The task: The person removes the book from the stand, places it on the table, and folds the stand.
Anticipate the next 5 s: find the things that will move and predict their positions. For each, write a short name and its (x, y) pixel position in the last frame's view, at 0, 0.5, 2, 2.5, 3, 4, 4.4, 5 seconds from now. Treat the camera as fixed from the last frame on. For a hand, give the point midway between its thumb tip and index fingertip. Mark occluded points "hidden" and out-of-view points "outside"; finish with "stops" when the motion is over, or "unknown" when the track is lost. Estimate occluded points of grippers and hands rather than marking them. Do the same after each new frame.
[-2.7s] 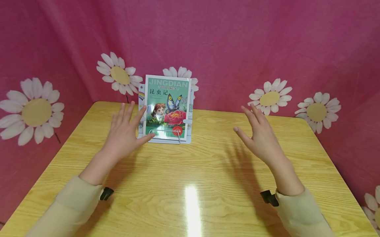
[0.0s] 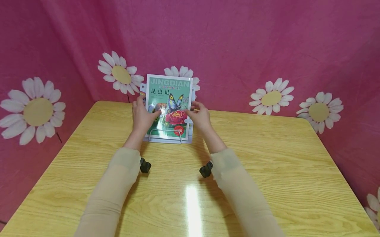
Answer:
green butterfly book: (168, 109) (168, 108) (169, 102) (170, 97) (171, 90) (178, 79) (184, 76) (197, 79)
left hand: (157, 103) (157, 103) (154, 99) (152, 94) (151, 88) (155, 78) (159, 76) (170, 79)
right hand: (191, 106) (191, 108) (194, 104) (195, 98) (197, 93) (205, 85) (210, 83) (225, 86)

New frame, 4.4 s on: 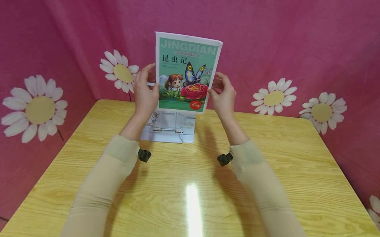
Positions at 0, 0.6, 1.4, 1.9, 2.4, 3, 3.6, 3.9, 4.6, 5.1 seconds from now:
green butterfly book: (186, 75) (200, 78) (225, 99) (237, 118) (242, 126) (244, 133) (244, 140) stops
left hand: (161, 75) (172, 78) (196, 98) (209, 113) (217, 121) (221, 128) (223, 134) stops
right hand: (213, 82) (227, 85) (255, 102) (264, 115) (267, 123) (266, 128) (265, 132) (264, 135) (261, 136) (261, 138)

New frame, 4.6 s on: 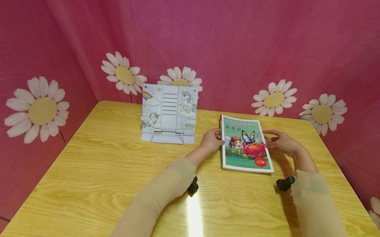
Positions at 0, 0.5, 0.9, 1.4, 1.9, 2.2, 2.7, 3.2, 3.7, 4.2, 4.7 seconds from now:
left hand: (224, 134) (224, 135) (224, 136) (223, 135) (218, 129) (212, 124) (199, 118) (180, 110) (158, 105) (150, 104) (149, 104)
right hand: (262, 138) (261, 139) (260, 139) (261, 139) (261, 139) (260, 139) (252, 127) (234, 118) (219, 115) (207, 115) (200, 113)

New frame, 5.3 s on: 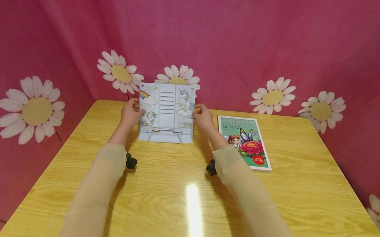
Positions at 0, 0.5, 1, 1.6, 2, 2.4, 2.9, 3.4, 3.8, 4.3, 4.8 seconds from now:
pale blue unicorn book stand: (167, 113) (167, 113) (168, 115) (172, 118) (175, 120) (177, 121) (179, 123) (181, 124) (183, 125) stops
left hand: (147, 105) (147, 107) (148, 110) (152, 115) (154, 118) (156, 122) (158, 125) (163, 128) (166, 131) (169, 136) (168, 135)
right hand: (196, 110) (195, 111) (197, 112) (201, 112) (203, 113) (204, 113) (206, 113) (207, 112) (207, 112) (207, 111) (204, 110)

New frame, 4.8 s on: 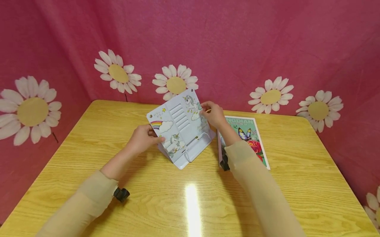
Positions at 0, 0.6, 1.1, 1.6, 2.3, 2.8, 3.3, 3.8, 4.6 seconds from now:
left hand: (166, 136) (157, 115) (157, 115) (158, 118) (159, 121) (160, 122) (162, 125) (165, 127) (169, 132)
right hand: (202, 109) (189, 121) (188, 125) stops

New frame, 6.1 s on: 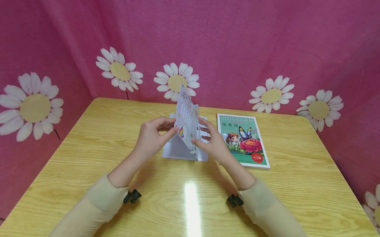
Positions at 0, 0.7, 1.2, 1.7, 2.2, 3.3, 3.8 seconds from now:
pale blue unicorn book stand: (187, 125) (191, 126) (194, 127) (196, 127) stops
left hand: (181, 125) (189, 120) (195, 121) (186, 119) (180, 125) (177, 131) (177, 133)
right hand: (197, 128) (195, 133) (197, 132) (201, 131) (204, 131) stops

